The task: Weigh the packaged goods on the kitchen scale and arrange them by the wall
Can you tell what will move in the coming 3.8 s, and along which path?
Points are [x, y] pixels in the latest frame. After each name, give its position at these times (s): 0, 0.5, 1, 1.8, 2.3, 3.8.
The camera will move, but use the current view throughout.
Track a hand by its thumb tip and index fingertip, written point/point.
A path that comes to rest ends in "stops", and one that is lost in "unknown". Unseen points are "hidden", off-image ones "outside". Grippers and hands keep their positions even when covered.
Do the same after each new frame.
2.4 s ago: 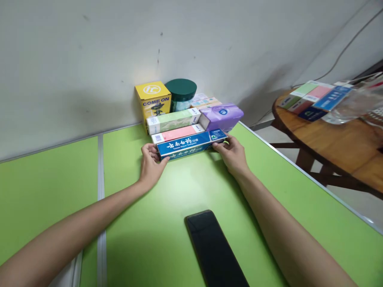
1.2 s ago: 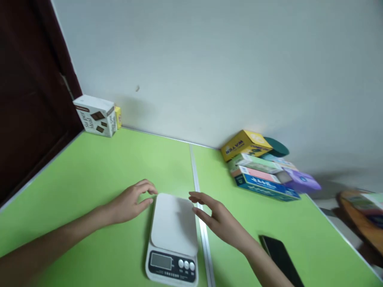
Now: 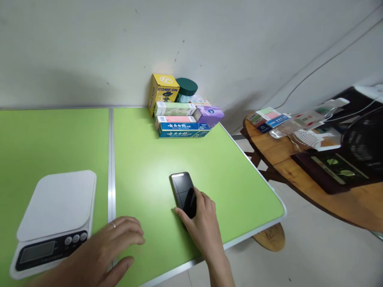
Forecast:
left hand: [127, 256]/[146, 245] [138, 256]/[157, 245] [139, 254]/[157, 242] [140, 255]/[158, 244] [139, 254]/[157, 245] [133, 255]/[152, 245]
right hand: [180, 204]/[193, 188] [200, 209]/[197, 199] [199, 209]/[192, 197] [207, 226]/[195, 219] [186, 222]/[199, 197] [189, 218]/[184, 204]

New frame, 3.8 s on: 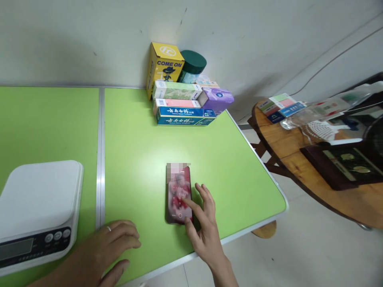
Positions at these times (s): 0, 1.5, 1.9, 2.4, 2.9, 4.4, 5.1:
right hand: [185, 214]/[180, 199] [184, 216]/[177, 199] [191, 208]/[186, 195] [179, 212]/[174, 195] [192, 208]/[191, 192] [185, 205]/[191, 184] [191, 206]/[188, 189]

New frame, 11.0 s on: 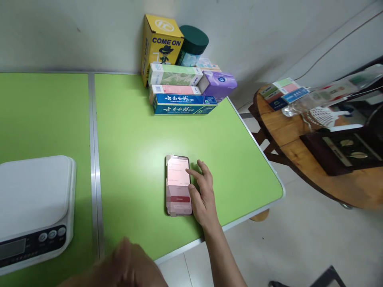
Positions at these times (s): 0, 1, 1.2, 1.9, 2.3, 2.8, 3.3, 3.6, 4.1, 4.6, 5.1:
right hand: [189, 183]/[184, 171] [185, 183]/[181, 169] [184, 183]/[180, 168] [191, 181]/[193, 167] [191, 180]/[192, 167] [185, 182]/[180, 173] [189, 182]/[187, 168] [184, 182]/[183, 165] [190, 180]/[192, 166] stops

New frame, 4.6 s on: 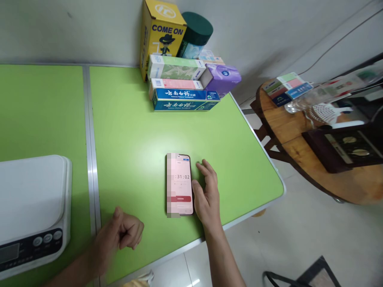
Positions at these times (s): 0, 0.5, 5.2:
left hand: [119, 206]/[117, 246] [120, 206]/[118, 245] outside
right hand: [195, 179]/[195, 165] [195, 179]/[195, 164] outside

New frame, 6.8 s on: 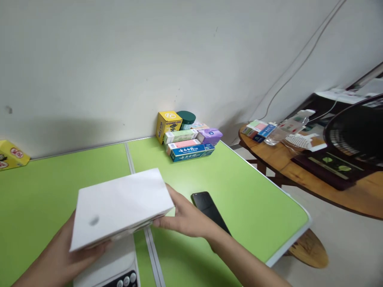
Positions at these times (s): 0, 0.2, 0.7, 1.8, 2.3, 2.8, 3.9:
white biscuit box: [121, 210] [163, 186] [240, 157] [218, 153] stops
small yellow snack box: [11, 155] [11, 155] [11, 155] [11, 155] [11, 155] [11, 155] [102, 197]
right hand: [153, 229]/[150, 178] [189, 196]/[186, 169] [235, 166]/[236, 163] [221, 174]/[221, 169] [101, 223]/[92, 229] [29, 184]/[32, 170] [109, 230]/[106, 190]

